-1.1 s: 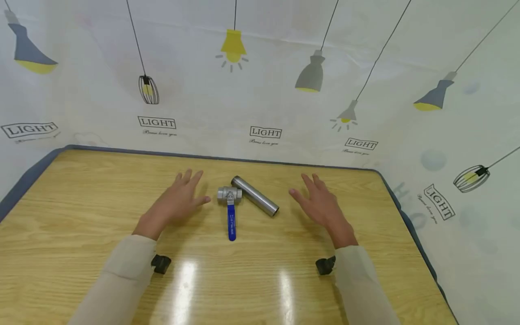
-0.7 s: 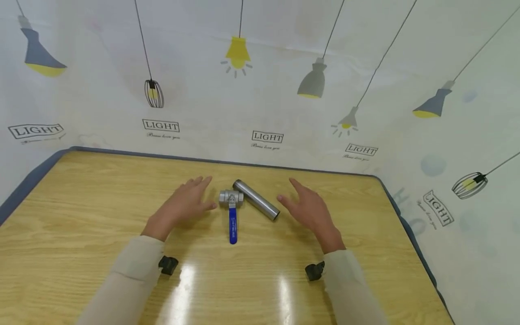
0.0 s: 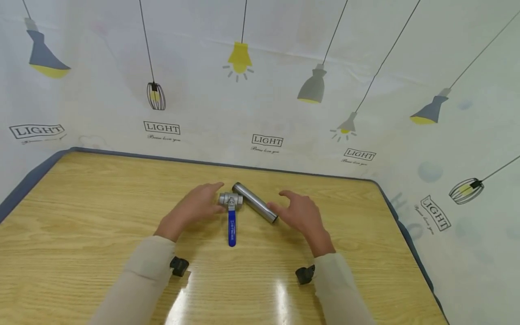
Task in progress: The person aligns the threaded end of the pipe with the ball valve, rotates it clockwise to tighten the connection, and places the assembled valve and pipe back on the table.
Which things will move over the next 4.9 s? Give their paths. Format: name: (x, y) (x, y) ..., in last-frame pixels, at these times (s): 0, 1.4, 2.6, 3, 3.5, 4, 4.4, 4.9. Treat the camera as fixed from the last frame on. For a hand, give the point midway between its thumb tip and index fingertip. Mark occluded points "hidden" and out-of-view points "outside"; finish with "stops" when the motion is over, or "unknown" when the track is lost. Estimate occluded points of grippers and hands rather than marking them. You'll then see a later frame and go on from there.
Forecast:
steel ball valve with blue handle: (232, 205) (233, 204) (225, 200) (222, 200) stops
threaded steel pipe: (255, 202) (258, 198) (266, 196) (265, 196) stops
right hand: (274, 197) (268, 206) (284, 193) (283, 194) (281, 194) stops

